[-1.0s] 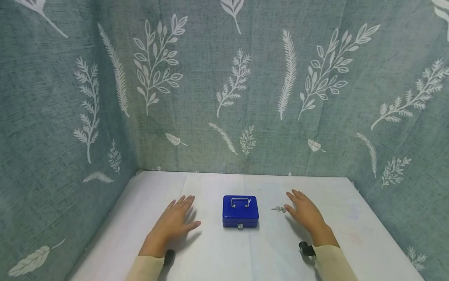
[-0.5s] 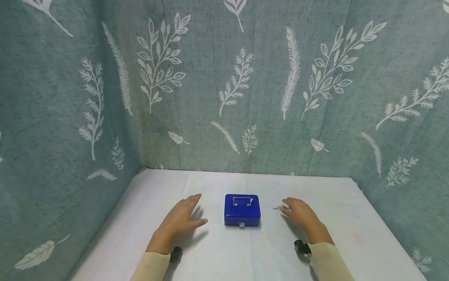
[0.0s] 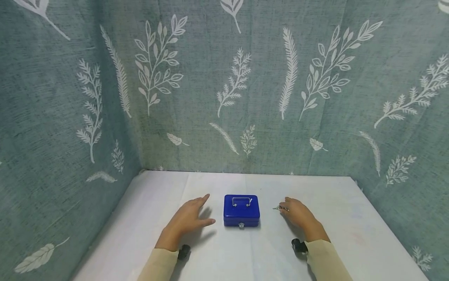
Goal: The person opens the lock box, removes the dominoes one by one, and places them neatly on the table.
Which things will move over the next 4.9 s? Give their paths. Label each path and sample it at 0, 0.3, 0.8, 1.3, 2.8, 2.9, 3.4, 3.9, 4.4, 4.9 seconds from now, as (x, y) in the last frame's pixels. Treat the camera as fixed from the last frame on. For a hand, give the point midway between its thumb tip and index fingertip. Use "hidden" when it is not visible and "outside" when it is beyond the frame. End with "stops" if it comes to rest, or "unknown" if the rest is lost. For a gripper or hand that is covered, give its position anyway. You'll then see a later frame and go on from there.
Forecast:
small silver keys on a ring: (280, 208) (279, 209) (278, 209) (278, 212) (263, 220) (263, 221) (262, 227) (252, 233) (246, 234) (245, 233)
left hand: (207, 206) (212, 206) (220, 204) (221, 202) (222, 204) (222, 204) (222, 208) stops
right hand: (274, 208) (273, 210) (274, 211) (274, 213) (259, 223) (259, 224) (257, 229) (248, 236) (244, 236) (244, 236)

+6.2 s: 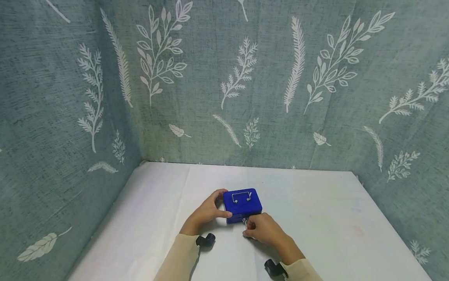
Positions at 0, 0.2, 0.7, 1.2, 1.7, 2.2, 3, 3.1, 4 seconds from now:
right hand: (240, 232) (241, 231) (241, 230) (240, 228) (241, 227) (241, 225) (243, 226) (243, 226) (259, 216)

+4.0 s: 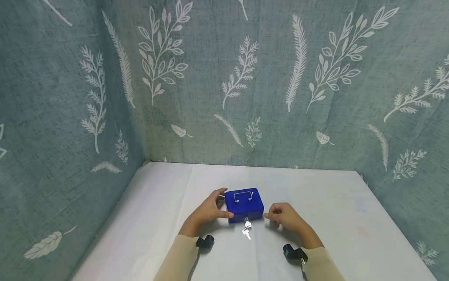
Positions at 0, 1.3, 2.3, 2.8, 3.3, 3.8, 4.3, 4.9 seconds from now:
blue metal lock box: (244, 205) (246, 204) (248, 204) (249, 203) (249, 200) (251, 196) stops
left hand: (225, 201) (227, 202) (226, 189) (227, 195) (229, 199) (232, 195) stops
right hand: (261, 215) (255, 204) (256, 192) (257, 188) (256, 193) (259, 190) stops

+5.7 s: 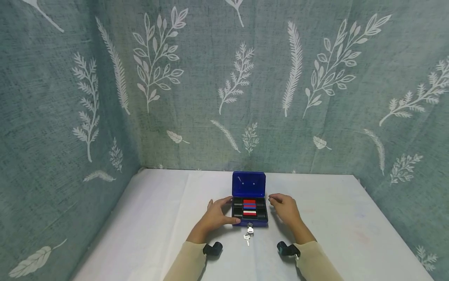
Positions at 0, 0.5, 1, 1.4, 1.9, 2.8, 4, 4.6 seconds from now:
right hand: (262, 197) (252, 196) (243, 196) stops

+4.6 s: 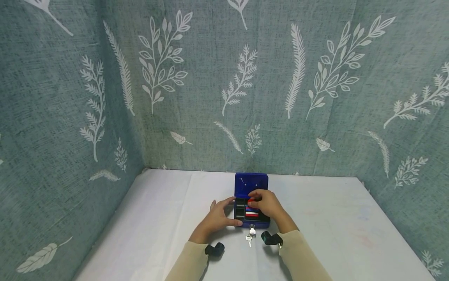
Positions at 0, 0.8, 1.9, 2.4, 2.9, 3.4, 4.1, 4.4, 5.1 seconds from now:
red domino: (251, 201) (256, 196) (273, 203) (282, 204) (282, 209) stops
right hand: (243, 199) (248, 190) (265, 196) (274, 198) (275, 204) (277, 205) (277, 205) (276, 206) (275, 208)

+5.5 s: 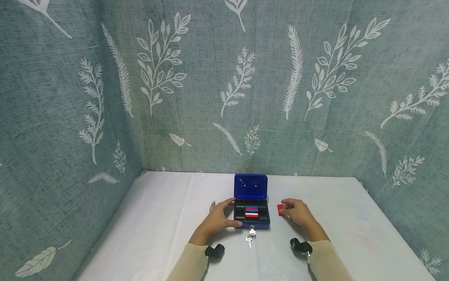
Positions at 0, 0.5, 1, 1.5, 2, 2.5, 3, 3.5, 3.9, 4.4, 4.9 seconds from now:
right hand: (275, 207) (269, 203) (259, 200) (252, 199) (245, 201) (244, 203) (244, 204) (244, 202) (246, 199) (247, 198) (249, 197)

